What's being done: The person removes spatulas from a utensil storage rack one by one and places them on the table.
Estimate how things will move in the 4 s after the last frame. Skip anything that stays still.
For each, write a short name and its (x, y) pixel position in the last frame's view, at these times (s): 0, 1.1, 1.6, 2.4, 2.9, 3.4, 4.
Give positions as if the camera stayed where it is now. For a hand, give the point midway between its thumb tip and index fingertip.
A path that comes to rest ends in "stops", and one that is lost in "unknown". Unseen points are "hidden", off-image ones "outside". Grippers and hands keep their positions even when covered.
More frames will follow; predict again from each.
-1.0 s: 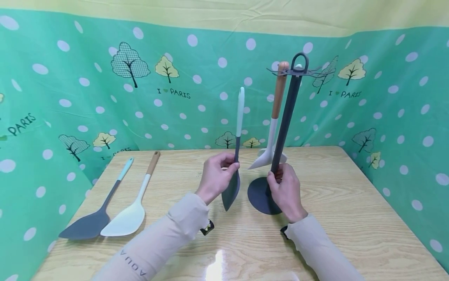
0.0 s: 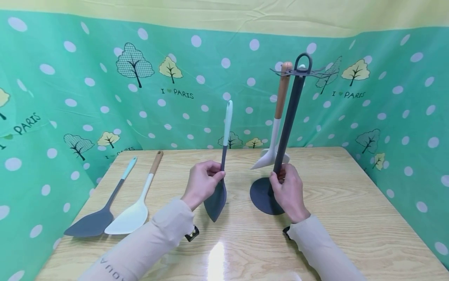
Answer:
dark grey spatula with mint handle: (223, 161) (205, 173) (195, 178) (181, 181) (176, 183) (172, 185) (172, 186)
left hand: (222, 172) (203, 183) (192, 185) (178, 188) (173, 188) (170, 189) (169, 190)

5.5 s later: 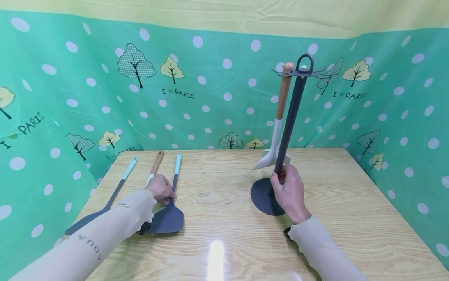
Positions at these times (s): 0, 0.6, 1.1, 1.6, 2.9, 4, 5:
left hand: (170, 197) (169, 196) (168, 196) (166, 199) (179, 195) (190, 193) (206, 188)

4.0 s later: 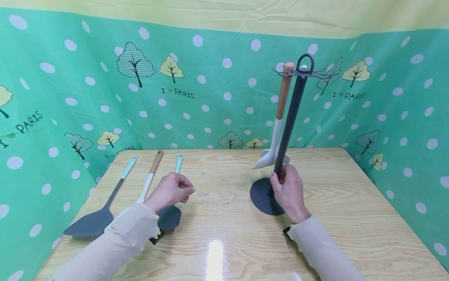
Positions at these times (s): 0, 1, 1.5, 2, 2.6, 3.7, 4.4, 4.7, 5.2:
left hand: (190, 193) (206, 188) (213, 183) (224, 179) (239, 175) (261, 162) (268, 148) (270, 141) (274, 133)

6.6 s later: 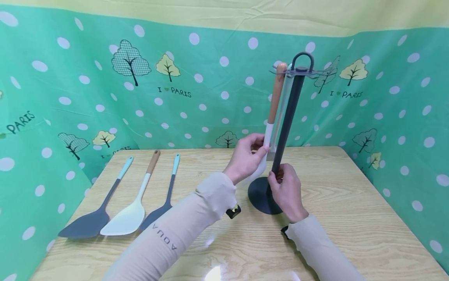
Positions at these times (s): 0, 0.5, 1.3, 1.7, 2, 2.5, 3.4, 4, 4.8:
white spatula with wooden handle: (269, 127) (268, 133) (267, 139) (266, 140) (266, 140) (265, 140) (262, 142) (254, 152) (237, 166)
left hand: (268, 144) (268, 147) (267, 153) (266, 154) (266, 154) (265, 153) (263, 154) (255, 163) (238, 174)

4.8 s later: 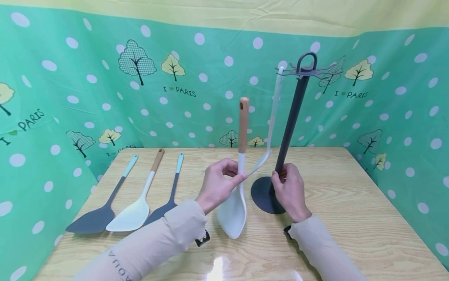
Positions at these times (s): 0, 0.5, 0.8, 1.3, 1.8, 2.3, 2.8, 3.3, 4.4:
white spatula with wooden handle: (241, 165) (231, 168) (226, 170) (217, 173) (210, 176) (205, 177) stops
left hand: (242, 173) (231, 175) (226, 176) (217, 179) (208, 181) (203, 181) (202, 177) stops

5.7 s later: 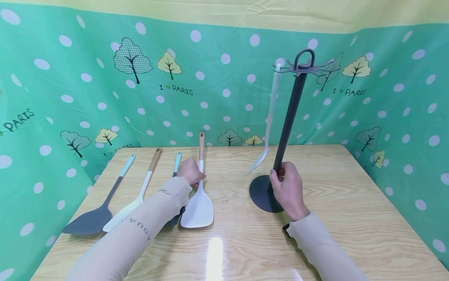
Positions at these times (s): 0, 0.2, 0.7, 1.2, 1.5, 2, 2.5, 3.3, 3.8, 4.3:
left hand: (198, 175) (198, 175) (198, 177) (198, 179) (198, 180) (198, 181) (198, 182) (197, 183) (201, 188) (212, 190)

